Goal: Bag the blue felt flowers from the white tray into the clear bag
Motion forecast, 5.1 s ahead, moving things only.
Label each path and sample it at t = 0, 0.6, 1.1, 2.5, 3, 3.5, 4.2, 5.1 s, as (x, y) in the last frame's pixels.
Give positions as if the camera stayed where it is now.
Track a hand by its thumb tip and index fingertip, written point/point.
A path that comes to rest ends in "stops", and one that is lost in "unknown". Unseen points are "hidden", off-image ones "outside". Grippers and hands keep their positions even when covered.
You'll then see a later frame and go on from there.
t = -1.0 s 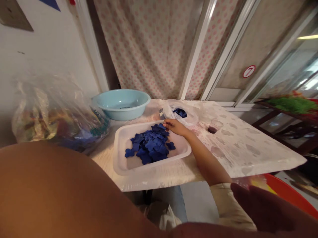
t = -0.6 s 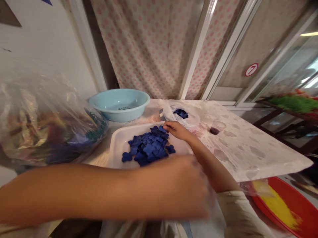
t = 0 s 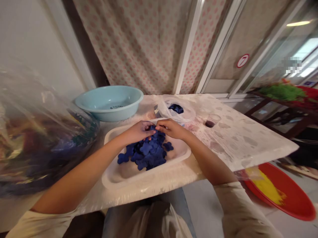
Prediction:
small bunch of blue felt flowers: (152, 128) (145, 123) (149, 121) stops
left hand: (158, 133)/(158, 134) (152, 123)/(150, 125) (152, 121)/(150, 125) (150, 123)/(147, 131) (151, 123)/(148, 129) (152, 123)/(148, 129) (153, 128)/(149, 135) (149, 121)/(148, 117)
right hand: (156, 129)/(160, 133) (150, 121)/(153, 125) (151, 116)/(154, 121) (149, 128)/(153, 126) (151, 124)/(156, 125) (151, 127)/(154, 126) (152, 120)/(157, 132) (151, 120)/(157, 121)

